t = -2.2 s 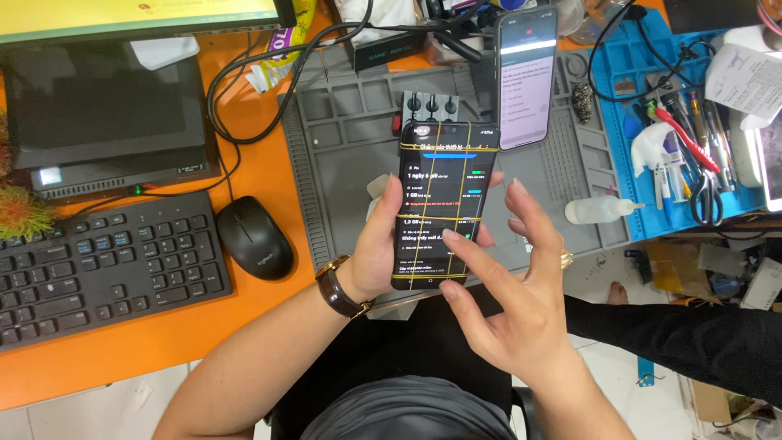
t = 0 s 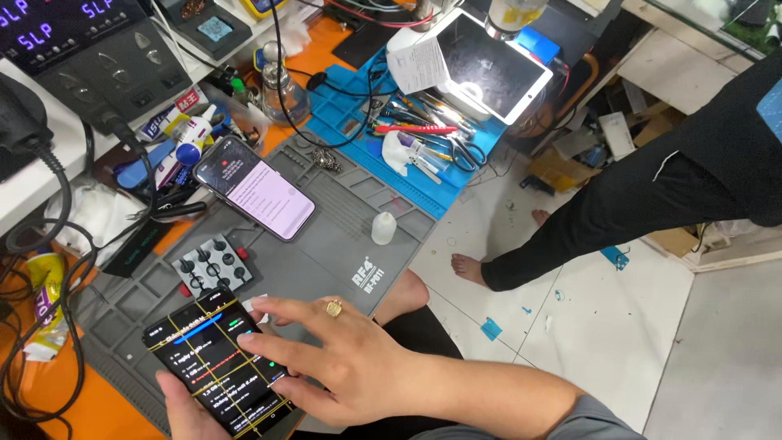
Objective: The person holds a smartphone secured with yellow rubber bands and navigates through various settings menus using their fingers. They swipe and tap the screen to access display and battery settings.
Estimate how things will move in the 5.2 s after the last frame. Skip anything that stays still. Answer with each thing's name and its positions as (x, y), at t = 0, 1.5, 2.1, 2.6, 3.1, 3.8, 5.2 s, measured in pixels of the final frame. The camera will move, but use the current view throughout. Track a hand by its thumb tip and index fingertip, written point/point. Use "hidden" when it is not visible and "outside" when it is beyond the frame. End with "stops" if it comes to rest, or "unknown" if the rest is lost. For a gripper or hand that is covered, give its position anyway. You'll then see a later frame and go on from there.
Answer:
right hand: (280, 376)/(251, 337) (256, 399)/(237, 336) (268, 387)/(247, 337) (271, 379)/(250, 347) (275, 368)/(264, 349) (255, 378)/(238, 309) (277, 355)/(249, 331)

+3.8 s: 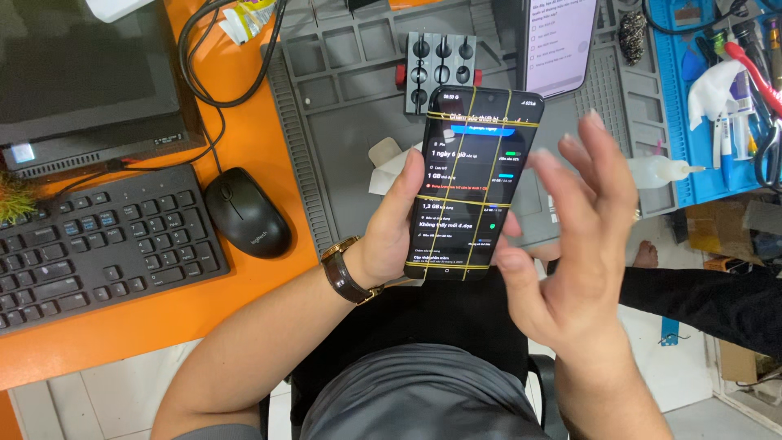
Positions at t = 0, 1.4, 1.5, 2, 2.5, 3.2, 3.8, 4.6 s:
black smartphone with yellow rubber bands: (469, 185) (467, 183) (469, 183) (472, 181) (469, 180) (466, 174) (465, 172) (462, 168)
left hand: (413, 152)/(519, 168) (414, 151)/(514, 157) (414, 148)/(513, 149) (415, 153)/(513, 175) (414, 145)/(519, 151) (411, 146)/(501, 167) (409, 139)/(514, 140) (405, 136)/(512, 137)
right hand: (512, 247)/(541, 157) (524, 234)/(514, 186) (519, 233)/(497, 193) (538, 229)/(532, 171) (534, 236)/(524, 187) (475, 261)/(508, 205) (488, 252)/(510, 205) (506, 247)/(509, 203)

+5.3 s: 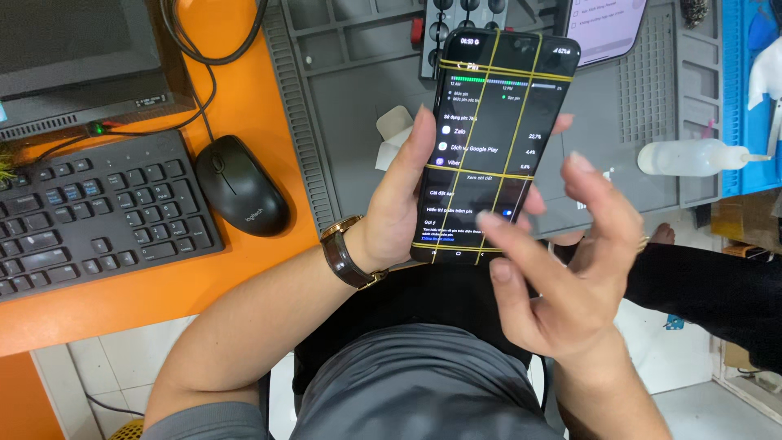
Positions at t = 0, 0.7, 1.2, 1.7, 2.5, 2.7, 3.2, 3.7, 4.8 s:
black smartphone with yellow rubber bands: (489, 148) (490, 151) (490, 151) (492, 154) (497, 163) (499, 161) (496, 157) (489, 150) (490, 146)
left hand: (425, 115)/(520, 157) (427, 119)/(519, 158) (428, 119)/(529, 124) (428, 126)/(513, 130) (441, 132)/(551, 134) (442, 126)/(554, 134) (433, 126)/(521, 144) (428, 115)/(545, 132) (423, 108)/(555, 121)
right hand: (508, 258)/(493, 214) (502, 272)/(482, 229) (519, 252)/(504, 222) (519, 250)/(509, 218) (551, 261)/(556, 182) (544, 242)/(553, 187) (538, 267)/(523, 221) (505, 267)/(509, 214) (524, 282)/(517, 224)

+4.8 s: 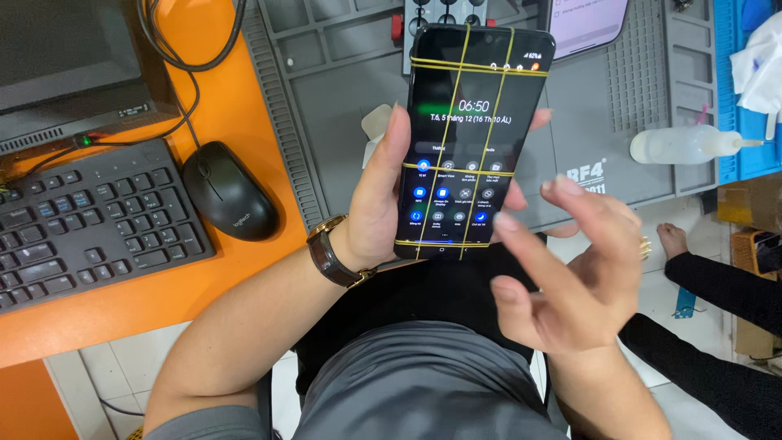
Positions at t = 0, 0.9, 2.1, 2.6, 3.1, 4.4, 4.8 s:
black smartphone with yellow rubber bands: (468, 144) (468, 145) (469, 144) (483, 165) (471, 148) (473, 146) (464, 136)
left hand: (396, 109)/(535, 115) (398, 109)/(529, 111) (398, 109)/(524, 130) (421, 138)/(518, 175) (406, 113)/(519, 117) (411, 115)/(502, 131) (405, 107)/(499, 128)
right hand: (508, 281)/(501, 222) (504, 264)/(493, 228) (499, 257)/(486, 222) (523, 221)/(560, 149) (523, 231)/(519, 184) (487, 271)/(485, 198) (459, 308)/(450, 264)

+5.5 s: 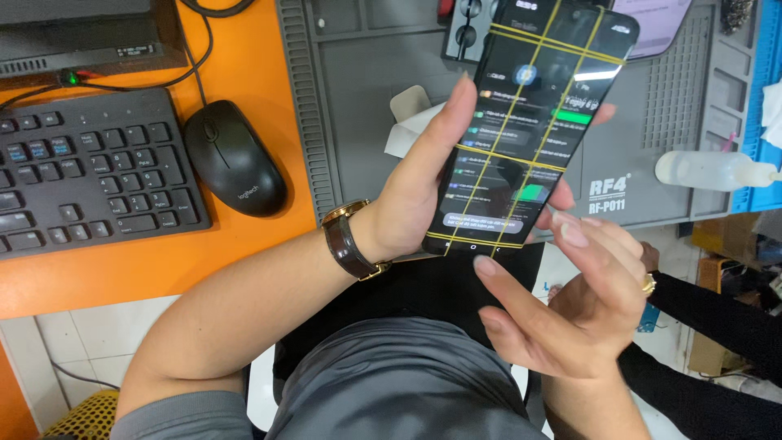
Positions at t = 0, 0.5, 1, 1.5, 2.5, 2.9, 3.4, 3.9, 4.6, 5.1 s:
black smartphone with yellow rubber bands: (523, 127) (522, 131) (520, 142) (525, 143) (527, 156) (524, 147) (527, 150) (523, 144) stops
left hand: (469, 87)/(558, 167) (463, 92)/(558, 158) (462, 99)/(551, 139) (467, 98)/(569, 141) (476, 119)/(557, 167) (474, 102)/(573, 126) (472, 105)/(559, 168) (473, 92)/(586, 124) (469, 89)/(594, 130) (465, 94)/(543, 126)
right hand: (490, 310)/(480, 262) (526, 297)/(515, 247) (489, 301)/(480, 254) (543, 265)/(536, 225) (564, 259)/(598, 156) (577, 303)/(562, 205) (517, 325)/(498, 219) (515, 325)/(500, 259) (509, 332)/(492, 268) (485, 329)/(470, 263)

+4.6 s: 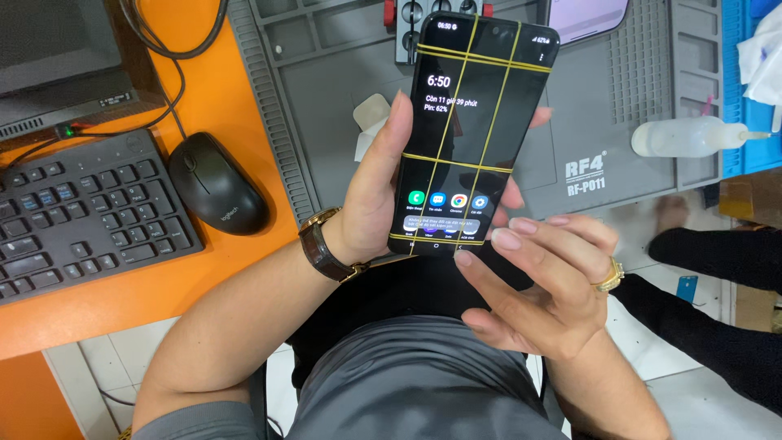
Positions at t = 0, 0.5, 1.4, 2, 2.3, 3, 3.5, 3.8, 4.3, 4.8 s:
black smartphone with yellow rubber bands: (467, 137) (467, 136) (465, 136) (466, 134) (467, 138) (464, 135) (444, 124) stops
left hand: (399, 95)/(538, 116) (404, 100)/(484, 120) (403, 103)/(510, 143) (402, 94)/(526, 103) (403, 98)/(512, 106) (404, 98)/(503, 141) (381, 77)/(505, 87) (383, 77)/(496, 81) (384, 77)/(496, 88) (376, 75)/(503, 79)
right hand: (474, 323)/(459, 262) (452, 322)/(436, 259) (470, 312)/(459, 218) (508, 301)/(500, 204) (492, 275)/(495, 204) (472, 287)/(462, 245) (447, 308)/(426, 197) (473, 246)/(464, 142) (431, 276)/(415, 175) (468, 241)/(475, 181)

